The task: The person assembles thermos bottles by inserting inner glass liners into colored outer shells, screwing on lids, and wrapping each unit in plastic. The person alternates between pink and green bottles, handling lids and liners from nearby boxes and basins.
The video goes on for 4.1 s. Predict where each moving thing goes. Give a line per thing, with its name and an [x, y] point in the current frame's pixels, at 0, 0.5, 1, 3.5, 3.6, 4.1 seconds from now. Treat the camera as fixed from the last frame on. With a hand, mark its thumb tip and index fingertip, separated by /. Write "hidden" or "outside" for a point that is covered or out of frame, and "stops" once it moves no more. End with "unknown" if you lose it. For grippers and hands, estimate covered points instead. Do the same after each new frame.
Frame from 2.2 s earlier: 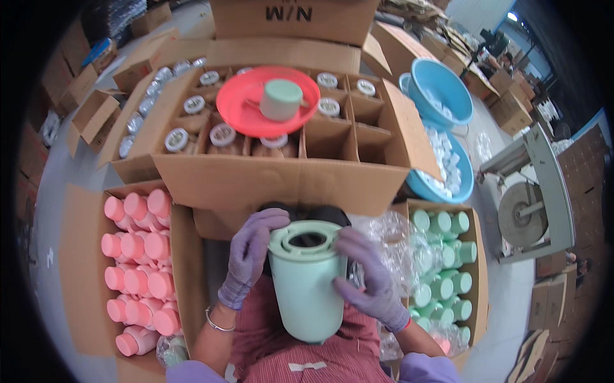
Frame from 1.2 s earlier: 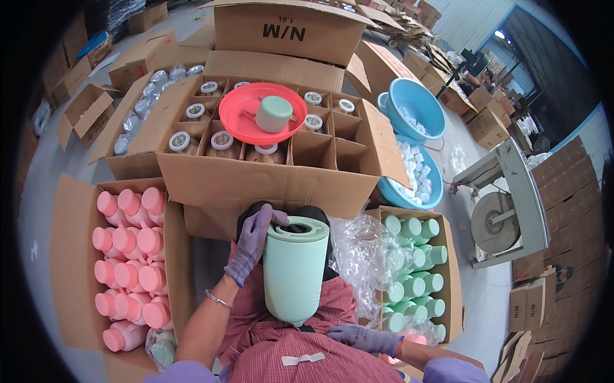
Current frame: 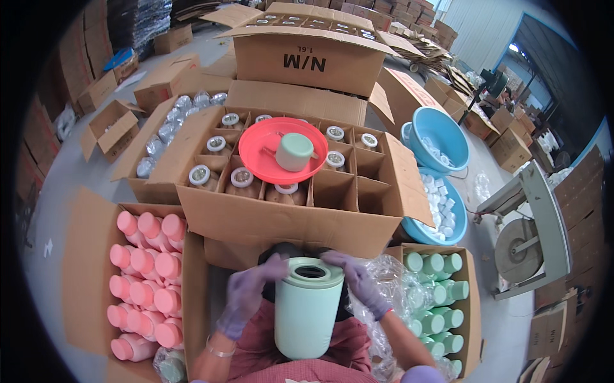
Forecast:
left hand: [259, 275]/[282, 273] [269, 266]/[281, 257] [296, 292]/[291, 247] [289, 280]/[296, 265] [298, 282]/[304, 271] [292, 288]/[296, 273]
right hand: [337, 269]/[326, 261] [324, 290]/[316, 263] [328, 280]/[317, 252] [336, 256]/[324, 252] [338, 265]/[319, 260] [328, 264]/[310, 265]

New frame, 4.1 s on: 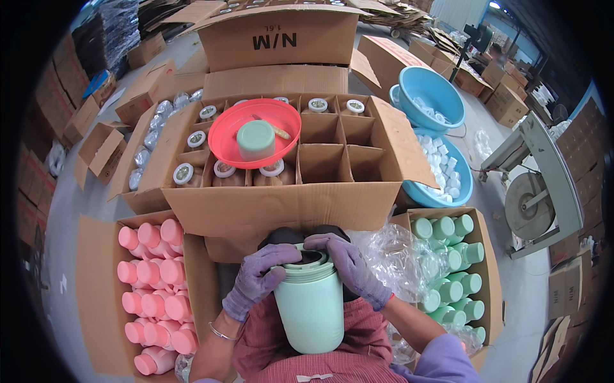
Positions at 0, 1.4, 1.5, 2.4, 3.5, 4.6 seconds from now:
green thermos shell: [310, 308] [349, 295] [347, 307] [321, 325] [259, 259] [220, 253]
green thermos base ring: [307, 260] [388, 285] [393, 286] [344, 298] hidden hidden
green cup cap: [256, 140] [256, 140] [256, 140] [256, 140] [256, 140] [296, 225]
left hand: [291, 275]/[296, 257] [329, 311]/[342, 300] [315, 299]/[320, 286] [295, 337]/[297, 313] [253, 298]/[258, 303] [229, 292]/[241, 290]
right hand: [329, 243]/[311, 246] [392, 263]/[379, 259] [392, 270]/[384, 253] [344, 303]/[357, 295] [340, 258]/[354, 256] [298, 214]/[286, 194]

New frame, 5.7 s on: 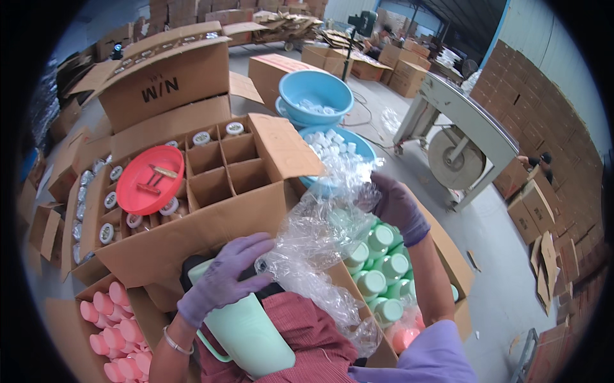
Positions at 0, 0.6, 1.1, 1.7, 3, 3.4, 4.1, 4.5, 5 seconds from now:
green thermos shell: [245, 330] [242, 329] [242, 329] [242, 329] outside outside outside outside hidden
green cup cap: [203, 274] [212, 276] [212, 276] [212, 276] hidden outside outside outside hidden
clear plastic bag: [326, 215] [234, 166] [217, 189] [200, 210] outside outside outside outside hidden
left hand: [268, 281]/[272, 245] [221, 238]/[215, 197] [181, 255]/[180, 244] [171, 272]/[184, 265] outside outside outside outside [202, 300]/[206, 283]
right hand: [392, 180]/[370, 174] [281, 184]/[296, 162] [251, 209]/[257, 190] [235, 216]/[246, 186] outside [229, 366]/[215, 369] [235, 366]/[223, 365] [223, 371]/[208, 369] [154, 312]/[117, 277]

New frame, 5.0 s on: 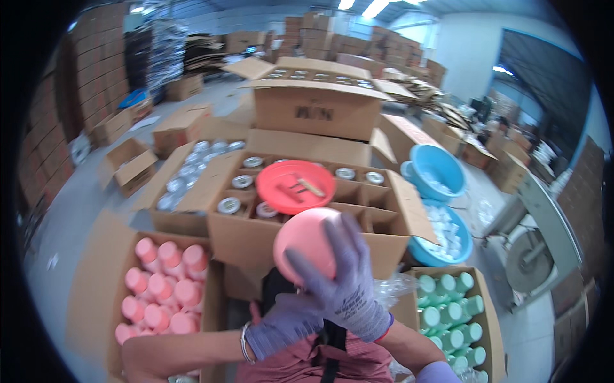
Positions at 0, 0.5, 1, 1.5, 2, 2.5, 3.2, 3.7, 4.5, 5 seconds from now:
pink thermos shell: [312, 249] [405, 278] [342, 319] [325, 320] [330, 313] [337, 313] [335, 319] [324, 312] [331, 315] [331, 315]
pink cup cap: [141, 344] [349, 307] [316, 241] [302, 191] stops
pink thermos base ring: [309, 244] [313, 263] [316, 279] [319, 292] [334, 296] [338, 295] [339, 298] [325, 289] [310, 225] [339, 238]
left hand: [300, 304]/[314, 291] [295, 311]/[299, 296] [329, 328]/[338, 313] [277, 279]/[283, 266] [323, 274]/[343, 280] [308, 290]/[313, 278] [314, 285]/[327, 285] [300, 289]/[304, 273] [306, 231]/[308, 230] [324, 238]/[329, 230]
right hand: [288, 295]/[289, 251] [333, 326]/[323, 304] [306, 276]/[307, 217] [308, 230]/[308, 208] [334, 316]/[335, 307] [361, 299]/[358, 279] [347, 312]/[338, 284] [350, 294]/[348, 265] [345, 231]/[348, 228] [368, 185]/[373, 171]

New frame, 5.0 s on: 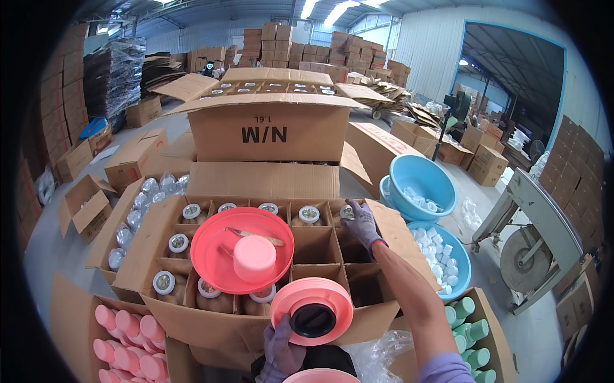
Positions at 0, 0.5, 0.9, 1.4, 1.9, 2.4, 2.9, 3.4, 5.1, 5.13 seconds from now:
pink thermos shell: [321, 378] [321, 378] [321, 378] [321, 378] outside outside outside outside outside outside
pink thermos base ring: [312, 312] [288, 273] outside [306, 382] outside outside outside [394, 378] outside outside
silver glass liner: [348, 214] [361, 281] outside hidden hidden hidden hidden hidden hidden hidden
left hand: [292, 319]/[297, 304] [329, 307]/[314, 276] [248, 380]/[265, 364] outside/[286, 370] outside outside outside outside outside/[333, 378] outside/[337, 381]
right hand: [343, 217]/[348, 199] [342, 357]/[346, 328] outside/[310, 357] [343, 355]/[333, 351] [333, 373]/[305, 377] outside [401, 381]/[380, 376] outside/[379, 371] outside outside

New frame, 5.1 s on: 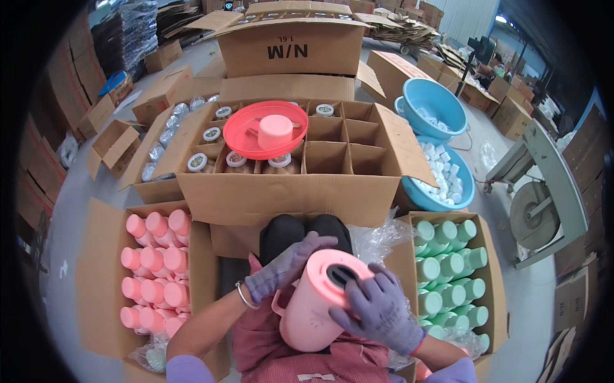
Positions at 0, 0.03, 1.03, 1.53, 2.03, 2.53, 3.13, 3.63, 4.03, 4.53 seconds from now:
pink thermos shell: [319, 306] [320, 307] [307, 334] [260, 298] [241, 265] [254, 248] [220, 223] [220, 218] [308, 301] [320, 303]
pink cup cap: [275, 131] [275, 131] [275, 131] [275, 131] [275, 131] [275, 131] [280, 126] [308, 205] [304, 239] [313, 243]
pink thermos base ring: [341, 277] [345, 282] [332, 322] [238, 272] hidden hidden hidden hidden hidden hidden
white stopper: hidden hidden hidden hidden hidden [325, 243] [267, 191] hidden hidden hidden
clear plastic bag: hidden hidden hidden hidden hidden hidden hidden hidden [383, 270] [385, 215]
left hand: [317, 245]/[333, 242] [318, 245]/[337, 247] [289, 311]/[297, 292] [238, 307]/[239, 291] [217, 290]/[223, 288] [226, 274]/[241, 271] [206, 262]/[215, 251] [214, 254]/[231, 252] [263, 308]/[281, 303] [307, 225]/[314, 204]
right hand: [331, 310]/[352, 290] [338, 321]/[357, 298] [331, 359]/[303, 305] [424, 210]/[423, 208] [457, 198]/[460, 196] [318, 252]/[325, 232] [267, 135]/[275, 107] [305, 204]/[299, 181] [345, 210]/[343, 208] [415, 187]/[408, 190]

